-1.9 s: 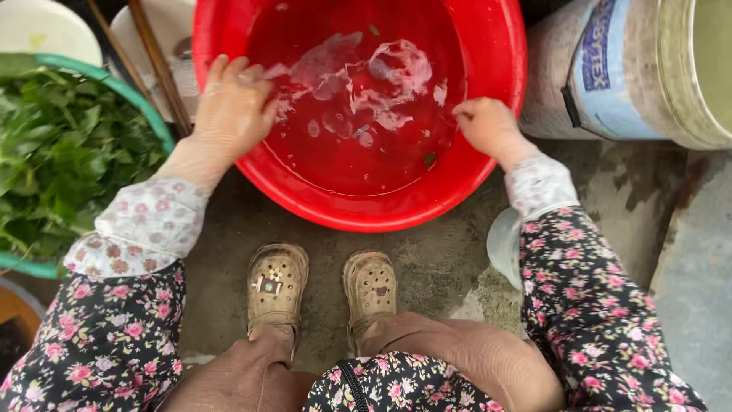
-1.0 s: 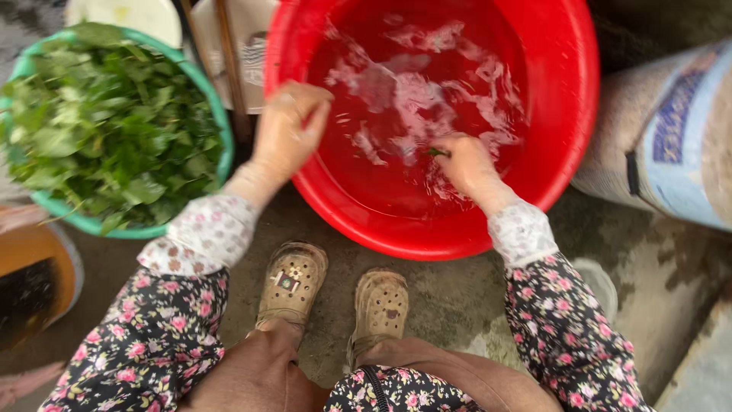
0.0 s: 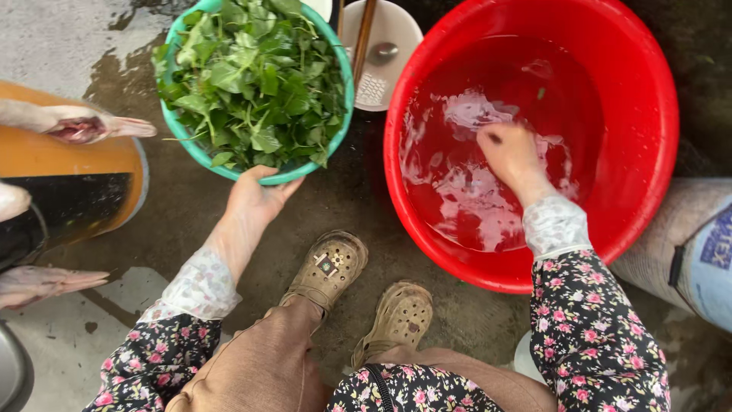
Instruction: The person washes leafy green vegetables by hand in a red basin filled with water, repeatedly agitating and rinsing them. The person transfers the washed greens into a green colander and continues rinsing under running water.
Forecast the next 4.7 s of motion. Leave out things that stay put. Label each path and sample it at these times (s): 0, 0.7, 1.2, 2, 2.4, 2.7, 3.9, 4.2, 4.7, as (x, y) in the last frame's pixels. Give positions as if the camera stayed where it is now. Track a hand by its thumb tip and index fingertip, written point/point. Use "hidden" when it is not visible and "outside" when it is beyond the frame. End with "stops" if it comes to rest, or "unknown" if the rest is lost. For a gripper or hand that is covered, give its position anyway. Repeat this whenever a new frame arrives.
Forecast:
teal colander of leafy greens: (256, 87) (284, 71) (256, 114) (314, 30) (513, 131) (551, 223) (616, 406) (641, 404) outside
left hand: (273, 167)/(282, 158) (332, 144)/(329, 150) (237, 133)/(248, 133) (274, 136)/(286, 119) (414, 163)/(421, 162) (482, 228)/(482, 228) (481, 119)/(492, 104) (499, 116)/(494, 113) (466, 93)/(461, 89)
right hand: (482, 134)/(480, 130) (471, 171)/(476, 166) (563, 287)/(556, 276) (568, 258)/(556, 238) (554, 229)/(542, 210) (551, 320)/(549, 301) outside/(526, 384) outside/(568, 382) outside/(582, 391)

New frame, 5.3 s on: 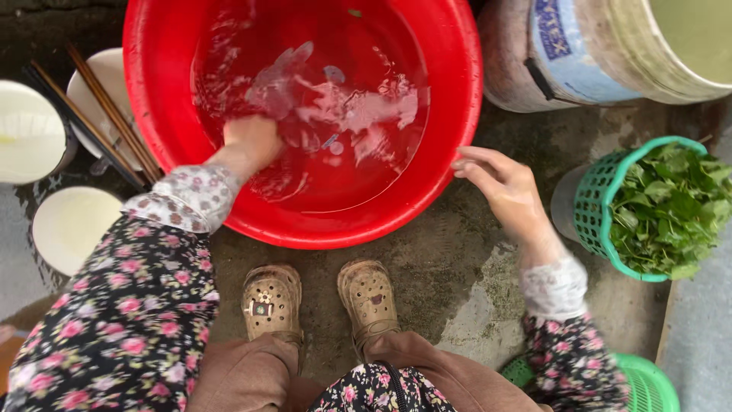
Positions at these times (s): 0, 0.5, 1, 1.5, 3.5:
small light green leaf scrap: (355, 13) (355, 13) (217, 25) outside (64, 117)
left hand: (274, 134)/(266, 134) (162, 72)/(102, 30) (172, 67)/(122, 30) (201, 58)/(154, 26) (188, 60)/(143, 24)
right hand: (470, 169)/(463, 154) (333, 74)/(345, 70) (367, 17)/(363, 12) (29, 71)/(12, 56) unknown

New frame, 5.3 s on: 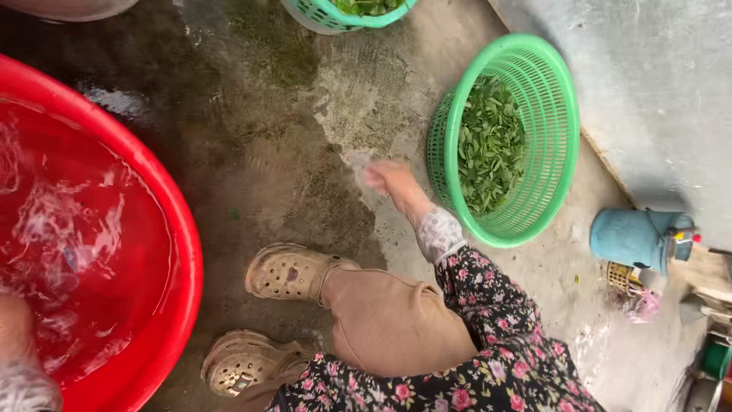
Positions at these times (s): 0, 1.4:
left hand: (41, 298)/(18, 296) outside
right hand: (369, 163)/(362, 163) (100, 220)/(86, 201)

